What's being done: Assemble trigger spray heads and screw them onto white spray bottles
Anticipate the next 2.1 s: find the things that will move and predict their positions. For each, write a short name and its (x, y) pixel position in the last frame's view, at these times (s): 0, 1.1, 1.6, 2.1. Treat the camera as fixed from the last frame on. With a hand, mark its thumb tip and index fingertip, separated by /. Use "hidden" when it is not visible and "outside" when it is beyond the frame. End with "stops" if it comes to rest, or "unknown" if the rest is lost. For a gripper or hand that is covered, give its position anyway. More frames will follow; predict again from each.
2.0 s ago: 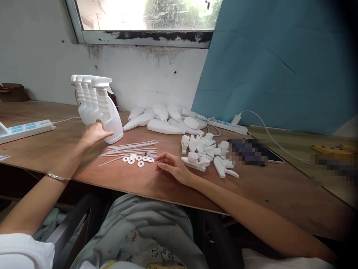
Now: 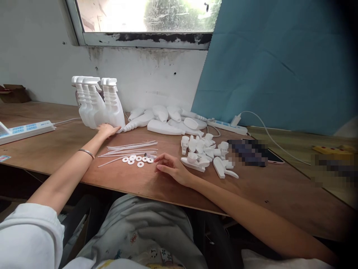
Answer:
left hand: (122, 127)/(108, 130) (125, 125)/(115, 128) (104, 132)/(94, 136) unknown

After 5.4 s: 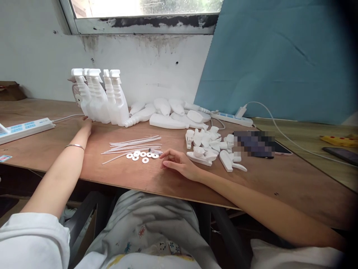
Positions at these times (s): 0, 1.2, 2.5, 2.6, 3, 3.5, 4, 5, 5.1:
left hand: (93, 118)/(89, 116) (126, 128)/(127, 120) (126, 126)/(125, 119) (126, 126)/(125, 119) (123, 126)/(122, 124) (122, 126)/(122, 125) (118, 126)/(116, 125) (138, 116)/(136, 114) (141, 114)/(137, 113)

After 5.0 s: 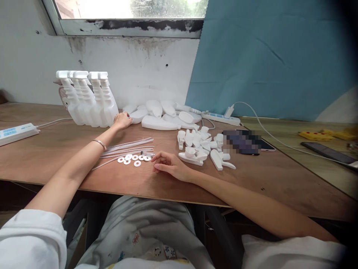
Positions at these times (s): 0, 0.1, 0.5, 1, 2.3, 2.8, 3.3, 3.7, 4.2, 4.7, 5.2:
white plastic bottle body: (137, 117) (137, 117) (137, 117) (137, 118) (132, 124) stops
white trigger spray head: (190, 158) (190, 158) (190, 158) (190, 158) (183, 158) (162, 161) (150, 166) (149, 169) stops
white ring washer: hidden hidden hidden hidden (127, 162) (129, 159) (131, 153) (153, 157) (146, 163) (148, 164) hidden
right hand: (154, 166)/(153, 163) (155, 166)/(153, 163) (154, 166)/(153, 163) (155, 166)/(153, 163) (183, 151)/(183, 146) (159, 164)/(160, 157) (156, 172)/(153, 162) (154, 172)/(153, 165) (154, 174)/(152, 167) (153, 174)/(152, 166) (154, 174)/(151, 171)

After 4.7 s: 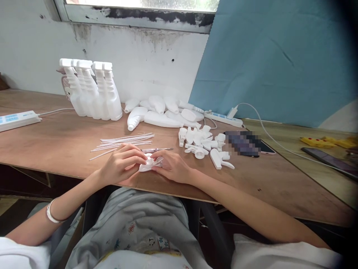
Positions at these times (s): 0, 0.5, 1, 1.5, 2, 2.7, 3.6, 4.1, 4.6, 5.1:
thin white dip tube: hidden hidden hidden hidden hidden hidden (123, 140) (121, 137) (118, 134) (84, 128)
left hand: (142, 163)/(145, 165) (140, 165)/(145, 166) (145, 170)/(148, 166) stops
right hand: (153, 168)/(152, 160) (154, 168)/(151, 164) (154, 171)/(150, 168) (153, 172)/(150, 170) (153, 170)/(151, 170) (151, 172)/(149, 166) stops

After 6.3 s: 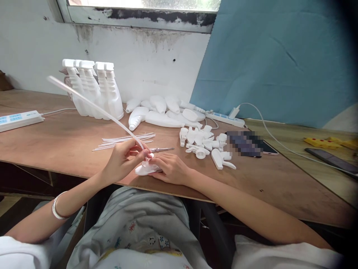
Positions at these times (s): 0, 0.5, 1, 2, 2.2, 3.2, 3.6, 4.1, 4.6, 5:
white plastic bottle body: (137, 116) (137, 116) (137, 116) (137, 116) (137, 116) (137, 116) (138, 116) (137, 112) (141, 99) (122, 70)
thin white dip tube: (101, 111) (116, 107) (86, 141) (80, 197) (74, 193) (145, 110) (146, 123) (145, 122) (144, 127) (143, 129)
left hand: (148, 153)/(146, 153) (150, 156)/(145, 154) (150, 154)/(144, 154) (150, 157)/(138, 160) (149, 157)/(138, 160) (134, 139)/(131, 136) (138, 129)/(130, 131) (136, 121)/(134, 128) (131, 109)/(135, 115) (128, 102)/(134, 108)
right hand: (151, 172)/(150, 166) (151, 173)/(150, 165) (150, 173)/(150, 164) (150, 174)/(148, 163) (150, 173)/(148, 163) (151, 171)/(153, 154) (152, 171)/(150, 154) (152, 171)/(150, 155) (152, 173)/(149, 160) (153, 174)/(148, 162)

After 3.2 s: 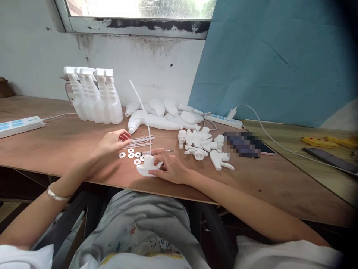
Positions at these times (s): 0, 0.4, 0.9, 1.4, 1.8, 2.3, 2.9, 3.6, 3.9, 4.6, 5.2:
white plastic bottle body: (136, 120) (137, 120) (137, 116) (140, 103) (121, 77) (74, 74) (70, 78) (97, 77) (123, 80) (170, 107) (189, 111)
white trigger spray head: (147, 168) (149, 169) (148, 170) (148, 173) (148, 175) (148, 177) (148, 178) (147, 178) (150, 165) (151, 160) (157, 164)
thin white dip tube: (144, 114) (145, 126) (144, 126) (143, 131) (142, 132) (141, 131) (141, 133) (141, 139) (147, 140) hidden hidden
left hand: (134, 142)/(131, 139) (138, 132)/(130, 134) (135, 125)/(134, 132) (131, 113)/(134, 119) (127, 106)/(133, 112) (115, 101)/(120, 105) (118, 104)/(122, 106) (131, 114)/(133, 117) (142, 126)/(142, 128) (157, 153)/(155, 153) (161, 158)/(159, 161)
right hand: (151, 174)/(152, 157) (152, 173)/(150, 157) (152, 173)/(150, 158) (152, 176)/(148, 162) (152, 176)/(147, 164) (153, 177)/(147, 166) (153, 179)/(147, 168) (153, 179)/(147, 168) (154, 168)/(153, 155) (154, 164)/(158, 149) (159, 157)/(160, 151)

